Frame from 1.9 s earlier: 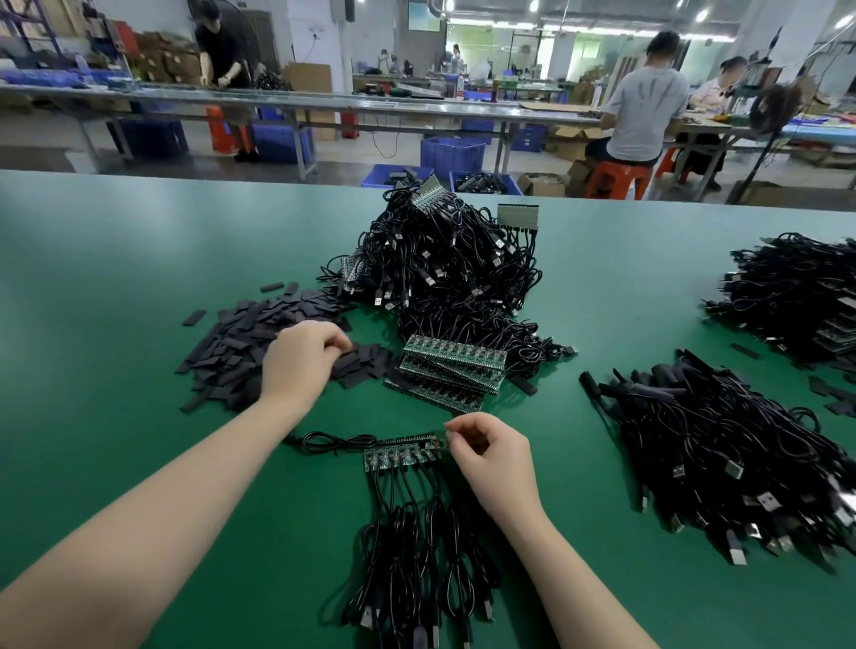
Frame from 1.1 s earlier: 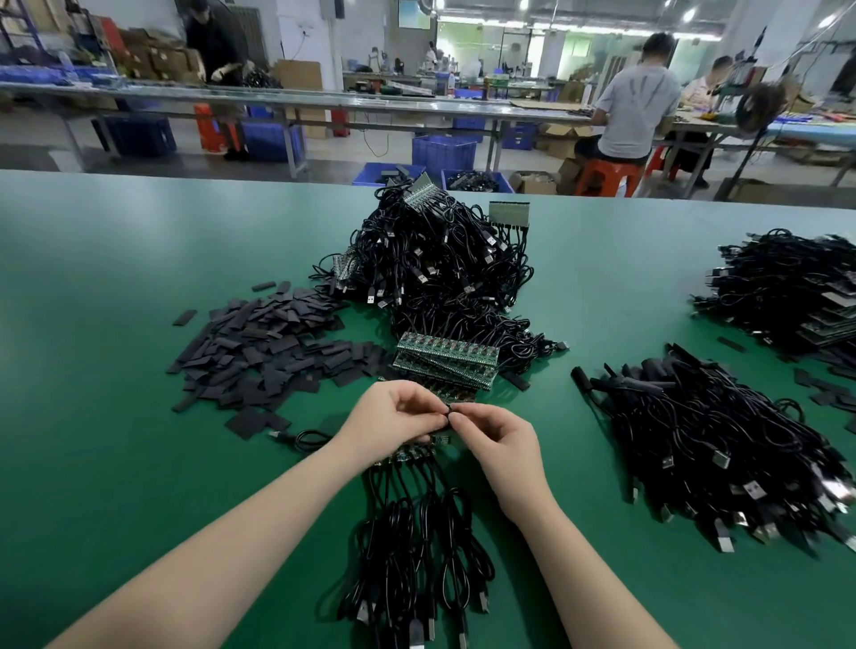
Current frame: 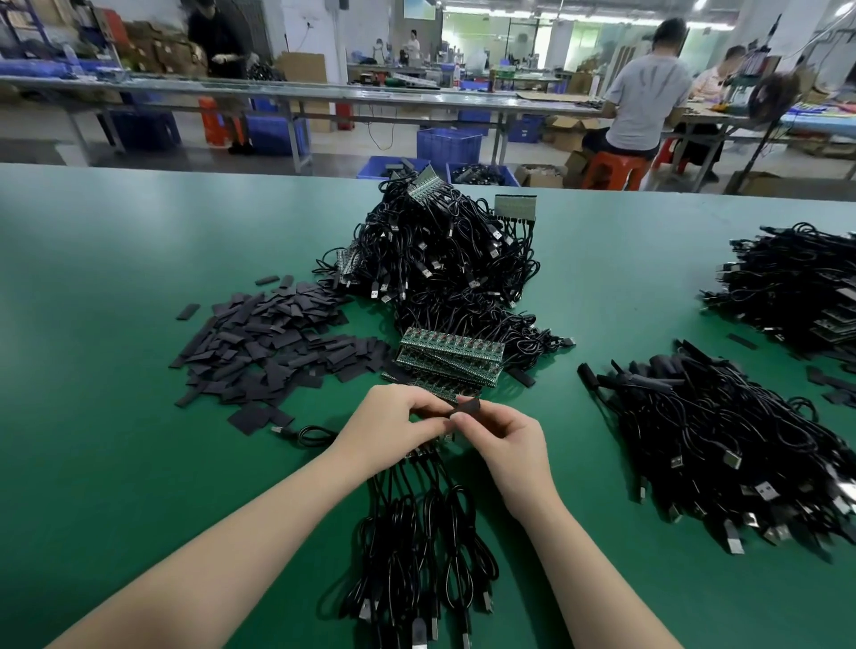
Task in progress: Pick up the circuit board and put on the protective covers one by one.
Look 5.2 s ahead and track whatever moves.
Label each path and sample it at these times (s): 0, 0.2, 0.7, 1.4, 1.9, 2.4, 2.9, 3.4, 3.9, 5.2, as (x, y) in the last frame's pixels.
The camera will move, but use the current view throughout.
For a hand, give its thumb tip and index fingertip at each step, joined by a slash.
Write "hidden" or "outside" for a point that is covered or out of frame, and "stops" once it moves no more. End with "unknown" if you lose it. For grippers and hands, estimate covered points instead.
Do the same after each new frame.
black USB cable with small circuit board: (317, 435) (317, 435) (318, 436) (321, 435) (325, 433) (337, 432) stops
black protective sleeve: (467, 405) (485, 401) (484, 401) (481, 403) (474, 405) (483, 401) (479, 404) (470, 409) (470, 409) (457, 403)
left hand: (456, 422)/(457, 409) (441, 425)/(434, 396) (440, 421)/(439, 420) (436, 414)/(444, 413) (436, 422)/(442, 401) (449, 416)/(458, 397) (449, 422)/(461, 402) (451, 422)/(450, 398) (441, 425)/(448, 397) (441, 422)/(442, 400)
right hand: (453, 416)/(454, 404) (467, 405)/(469, 401) (466, 405)/(469, 407) (463, 406)/(467, 409) (458, 411)/(461, 407) (469, 407)/(472, 399) (462, 408)/(464, 404) (452, 416)/(455, 411) (453, 414)/(456, 407) (450, 415)/(461, 375)

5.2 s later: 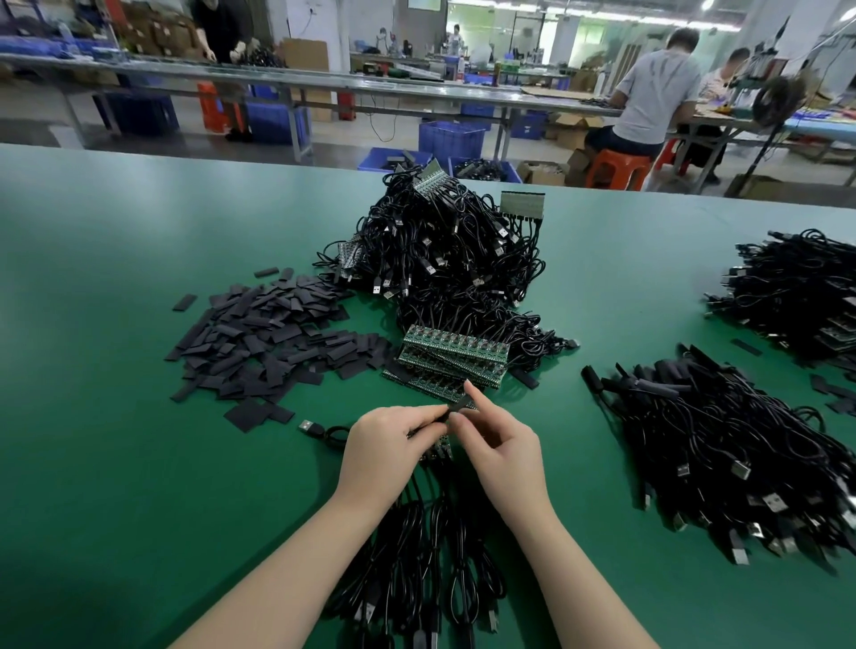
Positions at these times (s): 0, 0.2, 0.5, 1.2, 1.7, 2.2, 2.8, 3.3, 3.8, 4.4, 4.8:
black USB cable with small circuit board: (337, 436) (337, 436) (345, 439) (660, 371) (719, 430) hidden hidden hidden hidden hidden hidden
black USB cable with small circuit board: hidden hidden hidden hidden hidden hidden hidden hidden (479, 536) (479, 528) (503, 465)
black protective sleeve: (460, 405) (457, 409) (484, 405) (756, 262) hidden hidden hidden hidden hidden hidden hidden
circuit board strip with attached black cables: (421, 545) (421, 545) (421, 545) (421, 545) (421, 545) (421, 545) (426, 547) (424, 544) (405, 545) (402, 545) (412, 552)
left hand: (444, 425)/(445, 402) (436, 425)/(447, 401) (452, 437)/(453, 388) (437, 412)/(442, 392) (431, 417)/(446, 407) (425, 415)/(436, 403) (424, 415)/(427, 429) (443, 421)/(444, 417) stops
right hand: (453, 418)/(465, 377) (445, 420)/(439, 409) (463, 413)/(462, 432) (678, 318)/(666, 319) (744, 382)/(737, 389) (530, 378)/(532, 360) (432, 432)/(440, 420) (447, 426)/(455, 436) (443, 427)/(461, 441) (448, 432)/(467, 443) (510, 365)/(510, 369)

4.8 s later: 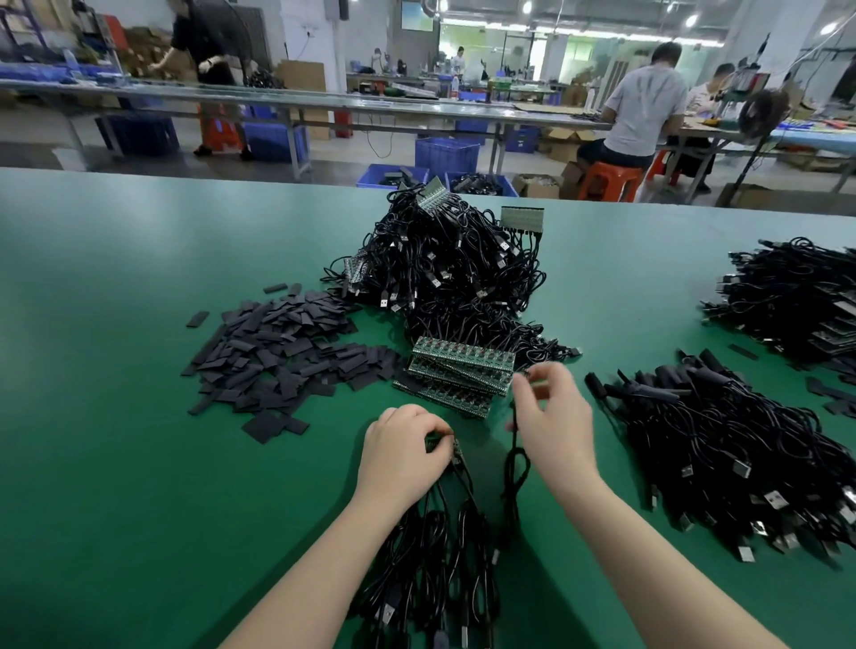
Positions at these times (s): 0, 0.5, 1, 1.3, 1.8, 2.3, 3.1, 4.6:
black USB cable with small circuit board: (515, 468) (384, 433) (369, 448) (368, 447) (342, 445) stops
black protective sleeve: hidden hidden hidden hidden (470, 417) (490, 415) (486, 426) (487, 424)
left hand: (450, 430)/(453, 427) (317, 336)/(318, 323) (324, 364)/(315, 359) (317, 351)/(318, 353) (454, 423)/(474, 392) (457, 442)/(475, 402) (465, 438)/(473, 411) (461, 435)/(467, 402)
right hand: (518, 372)/(519, 376) (469, 390)/(475, 388) (447, 446)/(458, 446) (445, 443)/(459, 436) (459, 429)/(461, 413) (485, 414)/(483, 418) (472, 429)/(474, 416) (475, 430)/(479, 417)

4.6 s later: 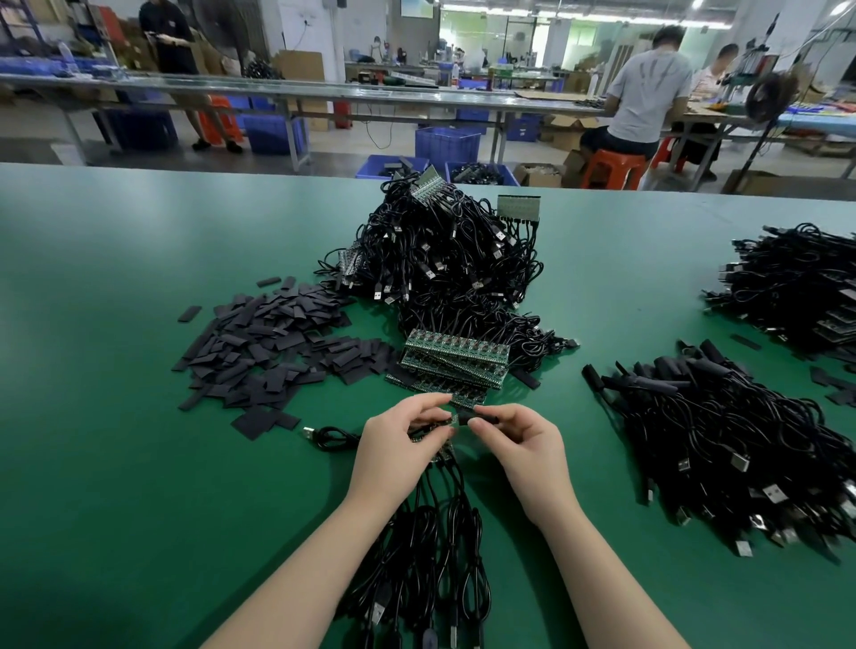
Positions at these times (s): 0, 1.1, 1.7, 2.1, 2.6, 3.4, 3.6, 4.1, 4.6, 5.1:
left hand: (453, 429)/(457, 396) (458, 433)/(455, 395) (463, 433)/(458, 401) (465, 434)/(460, 406) (464, 433)/(461, 405) (465, 436)/(459, 407) (458, 433)/(466, 412) (458, 435)/(458, 419) stops
right hand: (467, 424)/(470, 411) (458, 432)/(461, 416) (459, 430)/(462, 419) (459, 432)/(462, 425) (461, 427)/(462, 430) (455, 433)/(454, 424) (457, 430)/(459, 418) (462, 426)/(462, 413) stops

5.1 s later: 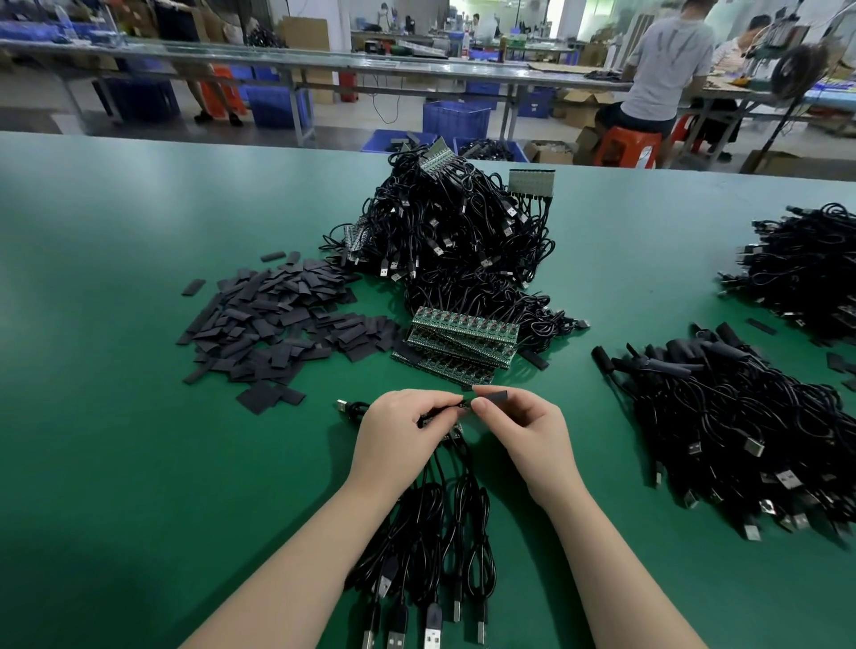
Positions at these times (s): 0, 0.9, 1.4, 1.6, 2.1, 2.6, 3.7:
black USB cable with small circuit board: (356, 412) (356, 419) (356, 421) (349, 420) (357, 419) (463, 416) (685, 402)
black protective sleeve: (491, 397) (486, 398) (480, 388) (474, 391) (484, 402) (519, 375) (664, 373)
left hand: (458, 408)/(462, 395) (460, 414)/(463, 396) (459, 412)/(462, 388) (452, 409)/(457, 388) (450, 415)/(467, 395) (462, 411)/(467, 403) (436, 400)/(457, 385)
right hand: (470, 400)/(471, 392) (466, 405)/(467, 412) (478, 396)/(490, 361) (473, 401)/(481, 365) (456, 411)/(454, 416) (486, 392)/(481, 401) (686, 375)/(690, 373)

